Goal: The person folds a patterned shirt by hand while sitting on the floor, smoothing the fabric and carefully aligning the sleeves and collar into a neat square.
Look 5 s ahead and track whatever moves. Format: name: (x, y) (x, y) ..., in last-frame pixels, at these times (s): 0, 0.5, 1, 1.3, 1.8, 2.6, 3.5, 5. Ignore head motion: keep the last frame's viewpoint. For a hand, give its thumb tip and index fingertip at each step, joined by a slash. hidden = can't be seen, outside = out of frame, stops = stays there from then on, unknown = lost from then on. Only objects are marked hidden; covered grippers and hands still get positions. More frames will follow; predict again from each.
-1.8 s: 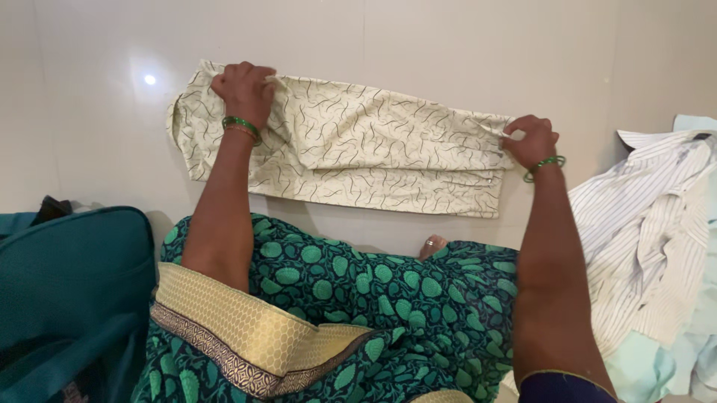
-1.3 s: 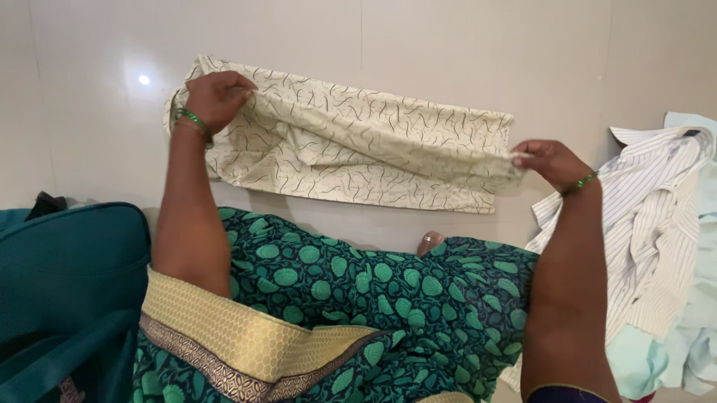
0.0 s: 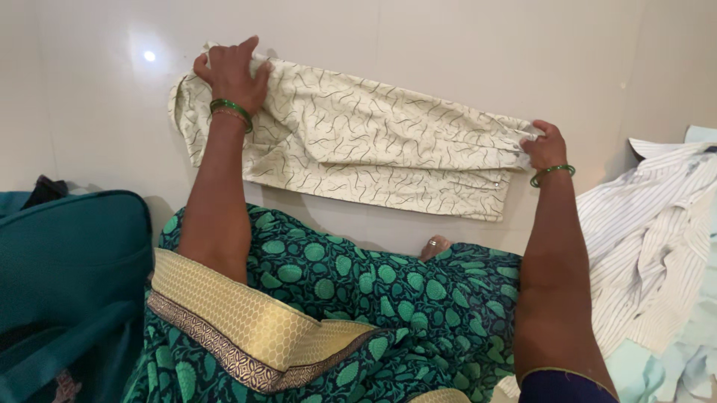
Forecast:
cream patterned shirt: (347, 137) (348, 139) (357, 134) (363, 138) (355, 139) (344, 134) (341, 135) (347, 131)
left hand: (263, 69)/(255, 45) (279, 72)/(269, 33) (333, 153)/(338, 141) (329, 150)/(332, 149) (342, 141)/(338, 137) (330, 109)/(315, 73) (234, 59)/(229, 64) (281, 93)/(269, 58)
right hand: (521, 143)/(534, 124) (526, 140)/(546, 122) (504, 169)/(498, 160) (510, 165)/(508, 165) (500, 148)/(491, 146) (432, 127)/(464, 101) (431, 128)/(460, 99) (429, 119)/(460, 90)

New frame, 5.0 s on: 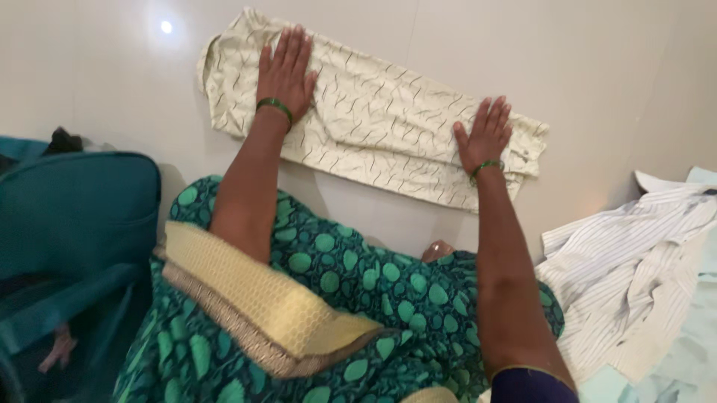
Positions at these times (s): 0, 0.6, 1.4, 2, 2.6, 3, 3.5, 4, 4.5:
left hand: (313, 76)/(306, 40) (350, 113)/(345, 71) (350, 107)/(343, 63) (333, 101)/(330, 67) (304, 82)/(300, 48) (332, 81)/(325, 48) (348, 85)/(340, 46) (354, 87)/(344, 48) (384, 147)/(382, 108)
right hand: (454, 125)/(488, 100) (402, 133)/(438, 104) (470, 143)/(513, 133) (470, 140)/(509, 129) (473, 141)/(512, 129) (473, 142)/(511, 130) (474, 144)/(512, 132) (476, 145)/(513, 132) (505, 153)/(518, 146)

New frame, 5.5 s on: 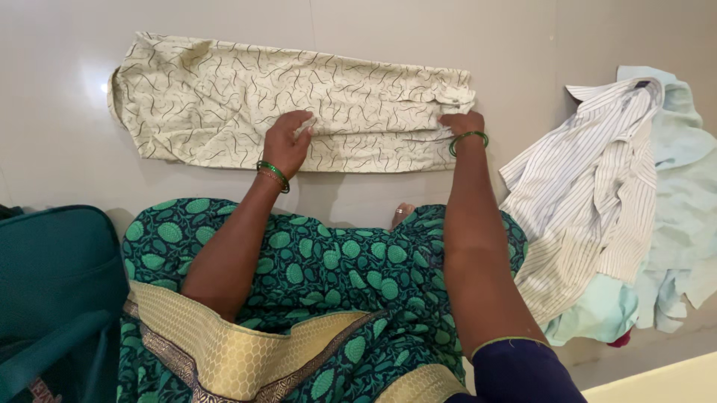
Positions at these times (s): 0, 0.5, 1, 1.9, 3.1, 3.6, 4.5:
cream patterned shirt: (294, 109) (305, 106) (261, 107) (257, 100) (251, 101) (253, 102) (268, 105)
left hand: (309, 129)/(309, 116) (316, 121)/(323, 112) (273, 84)/(310, 86) (301, 118)/(292, 129) (298, 111)/(296, 87) (286, 152)/(291, 97) (314, 149)/(316, 125)
right hand: (440, 119)/(450, 122) (445, 119)/(458, 107) (339, 109)/(356, 70) (368, 103)/(369, 103) (351, 128)/(348, 117) (349, 122)/(350, 118) (374, 170)/(367, 153)

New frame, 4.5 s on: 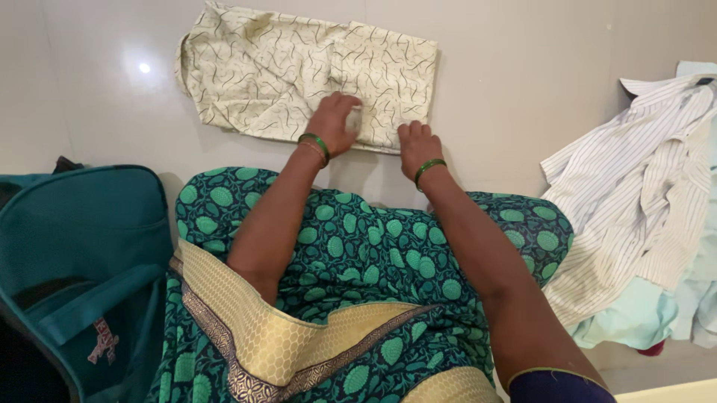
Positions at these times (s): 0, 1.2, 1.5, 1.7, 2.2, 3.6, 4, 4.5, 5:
cream patterned shirt: (308, 81) (308, 82) (308, 83) (308, 84) (307, 75) (325, 74) (347, 86) (303, 76) (306, 78)
left hand: (353, 129)/(357, 104) (355, 140)/(360, 124) (354, 124)/(358, 117) (353, 127)/(357, 120) (344, 135)/(354, 116) (373, 108)/(365, 70) (370, 123)/(377, 86) (259, 48)/(263, 50) (270, 63)/(256, 23)
right hand: (411, 154)/(404, 136) (406, 145)/(402, 137) (411, 146)/(407, 140) (410, 147)/(408, 140) (404, 153)/(406, 143) (437, 91)/(449, 93) (441, 68)/(457, 63) (311, 61)/(327, 44) (357, 149)/(355, 143)

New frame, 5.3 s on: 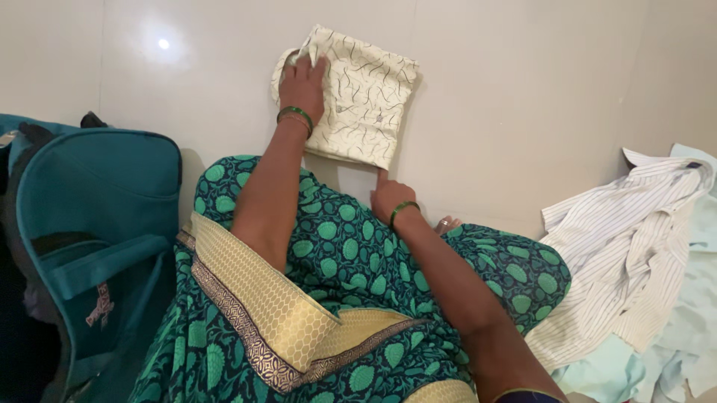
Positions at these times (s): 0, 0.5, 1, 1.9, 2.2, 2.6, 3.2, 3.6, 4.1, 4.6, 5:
cream patterned shirt: (348, 98) (351, 96) (344, 93) (359, 62) (384, 99) (386, 123) (394, 122) stops
left hand: (315, 86)/(323, 56) (318, 82)/(327, 56) (345, 79)/(330, 39) (303, 39)/(326, 48) (334, 57)/(345, 56) (344, 80)/(335, 61) (408, 197)/(433, 181) (401, 212)/(428, 190) (393, 216)/(424, 197) (364, 133)/(373, 98) (366, 111)/(353, 76)
right hand: (371, 194)/(382, 166) (373, 170)/(379, 162) (368, 87)/(397, 58) (395, 71)/(396, 58) (381, 170)/(364, 160) (374, 193)/(366, 180) (458, 117)/(448, 113) (438, 109)/(458, 87) (401, 121)/(435, 92) (398, 116)/(433, 88) (399, 111)/(431, 84)

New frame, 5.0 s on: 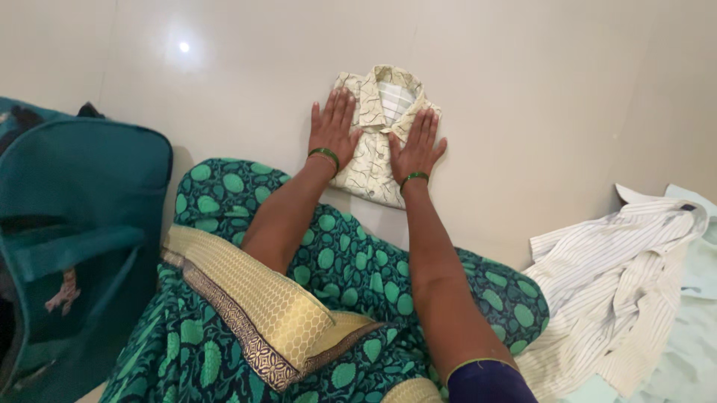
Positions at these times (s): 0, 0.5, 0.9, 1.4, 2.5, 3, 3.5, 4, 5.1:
left hand: (360, 131)/(350, 98) (367, 125)/(360, 89) (345, 122)/(341, 82) (377, 184)/(358, 129) (379, 195)/(359, 133) (380, 197)/(360, 134) unknown
right hand: (391, 134)/(424, 112) (393, 134)/(424, 111) (395, 136)/(426, 111) (397, 132)/(427, 108) (395, 164)/(412, 142) (409, 133)/(428, 111) (411, 127)/(440, 99) (395, 139)/(426, 118) (405, 153)/(444, 142)

